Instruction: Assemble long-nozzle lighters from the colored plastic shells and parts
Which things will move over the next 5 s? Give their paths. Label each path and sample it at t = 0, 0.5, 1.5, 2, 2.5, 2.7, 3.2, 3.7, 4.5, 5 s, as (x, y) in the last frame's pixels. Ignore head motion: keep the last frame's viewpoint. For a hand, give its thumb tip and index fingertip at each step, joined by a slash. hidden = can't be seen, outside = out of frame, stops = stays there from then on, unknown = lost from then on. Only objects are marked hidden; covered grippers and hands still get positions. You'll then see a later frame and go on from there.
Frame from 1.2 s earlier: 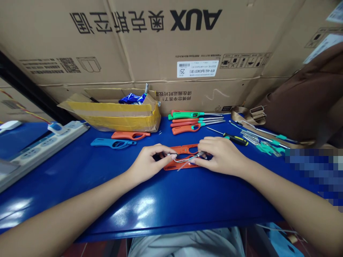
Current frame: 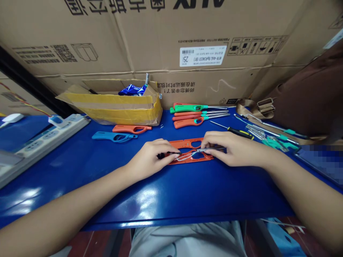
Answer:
orange lighter shell half with inner parts: (181, 158) (180, 158) (176, 160) (175, 161) (175, 161) (177, 160) (178, 162) stops
metal nozzle tube with green tip: (213, 149) (214, 153) (213, 156) (213, 158) (214, 158) (212, 160) (213, 161) hidden hidden hidden
left hand: (177, 156)/(181, 154) (170, 158)/(176, 158) (171, 156)/(175, 155) (170, 158)/(176, 157) (171, 166)/(178, 157) (170, 166)/(179, 158) (175, 168)/(183, 159) (182, 169)/(188, 155) stops
right hand: (205, 151)/(204, 154) (202, 156)/(200, 157) (201, 158)/(196, 160) (203, 160)/(199, 164) (203, 160)/(199, 161) (197, 158)/(199, 158) (198, 162)/(199, 159) (190, 166)/(182, 161) (192, 162)/(183, 163) (193, 164)/(185, 167)

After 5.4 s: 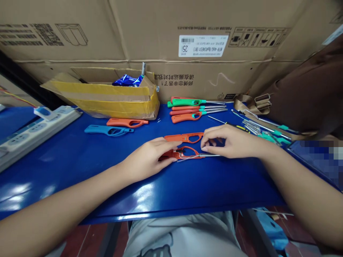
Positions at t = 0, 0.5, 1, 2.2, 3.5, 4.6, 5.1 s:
left hand: (176, 158)/(184, 145) (176, 158)/(184, 148) (176, 159)/(182, 158) (180, 162)/(182, 163) (176, 165)/(185, 164) (175, 159)/(182, 156) (175, 155)/(181, 155)
right hand: (203, 151)/(201, 151) (198, 157)/(202, 156) (190, 162)/(184, 160) (189, 162)/(191, 161) (193, 159)/(192, 162) (195, 155)/(193, 157) (215, 128)/(208, 120)

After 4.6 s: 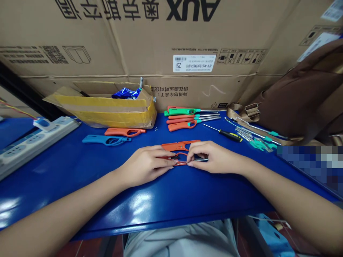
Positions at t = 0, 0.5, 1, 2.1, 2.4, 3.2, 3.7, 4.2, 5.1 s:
small green plastic trigger: hidden hidden hidden hidden hidden (216, 133) (207, 144) (205, 144) (177, 162)
left hand: (171, 167)/(178, 164) (171, 163)/(177, 163) (173, 167)/(178, 167) (163, 166)/(166, 158) (163, 165)/(165, 158) (163, 164)/(167, 160) (171, 162)/(174, 155) (173, 164)/(177, 148) (182, 166)/(180, 163)
right hand: (191, 163)/(189, 165) (210, 136)/(203, 128) (208, 138)/(206, 133) (247, 133)/(247, 130) (255, 140)/(254, 138) (218, 132)/(218, 134) (215, 143)/(209, 139) (209, 146)/(205, 144) (182, 168)/(179, 161)

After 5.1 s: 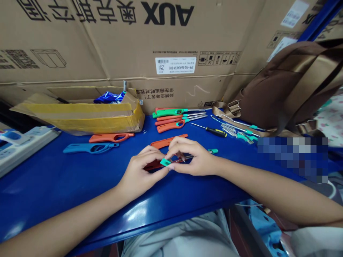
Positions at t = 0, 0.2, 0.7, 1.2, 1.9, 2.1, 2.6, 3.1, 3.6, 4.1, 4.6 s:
metal nozzle tube with green tip: (199, 154) (200, 154) (195, 156) (190, 158) (196, 156) (198, 156) (202, 155) stops
small green plastic trigger: (166, 163) (169, 161) (172, 161) (174, 152) (172, 159) (170, 160) stops
left hand: (171, 166)/(169, 164) (171, 167)/(170, 165) (168, 165)/(170, 163) (165, 167)/(167, 158) stops
right hand: (170, 168)/(167, 162) (174, 166)/(171, 162) (178, 164)/(180, 163) (182, 154)/(181, 156) (180, 159)/(178, 160) (177, 159)/(177, 162) stops

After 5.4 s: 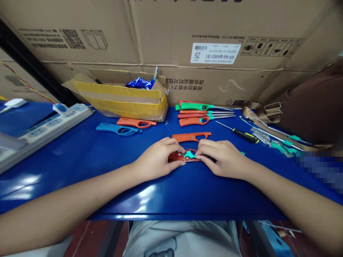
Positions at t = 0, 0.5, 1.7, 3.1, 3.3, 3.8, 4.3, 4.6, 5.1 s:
orange lighter shell half with inner parts: (181, 157) (181, 157) (181, 156) (184, 159) (184, 159) (185, 160) (183, 164) stops
left hand: (183, 162)/(186, 154) (184, 161)/(187, 154) (185, 161)/(187, 151) (186, 160)/(187, 159) (186, 160)/(187, 160) (186, 162)/(188, 161) stops
right hand: (199, 156)/(198, 159) (199, 156)/(196, 160) (198, 160)/(195, 163) (192, 159)/(191, 159) (193, 157)/(192, 161) (193, 158)/(191, 160) (191, 163)/(190, 162) (191, 162)/(192, 164) (192, 162)/(194, 166)

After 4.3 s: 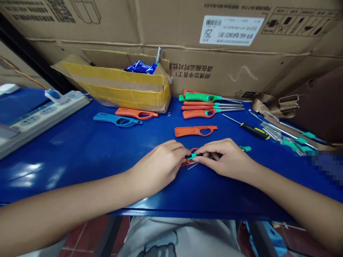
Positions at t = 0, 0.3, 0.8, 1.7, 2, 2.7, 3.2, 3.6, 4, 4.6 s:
metal nozzle tube with green tip: (230, 152) (230, 153) (231, 153) (223, 155) (223, 154) (230, 154) (230, 156) hidden hidden hidden
left hand: (184, 158)/(191, 159) (184, 158)/(191, 160) (184, 157)/(191, 158) (191, 157)/(194, 150) (190, 156)/(194, 152) (188, 155)/(193, 150) (186, 159)/(192, 159) (187, 158)/(195, 159) (188, 160)/(198, 161) (189, 159)/(198, 161)
right hand: (194, 158)/(194, 157) (195, 158)/(195, 160) (196, 157)/(198, 161) (203, 144)/(202, 144) (201, 158)/(196, 148) (209, 153)/(204, 149) (205, 162)/(198, 161) (208, 159)/(204, 161) (208, 160)/(203, 161) (207, 161)/(201, 162)

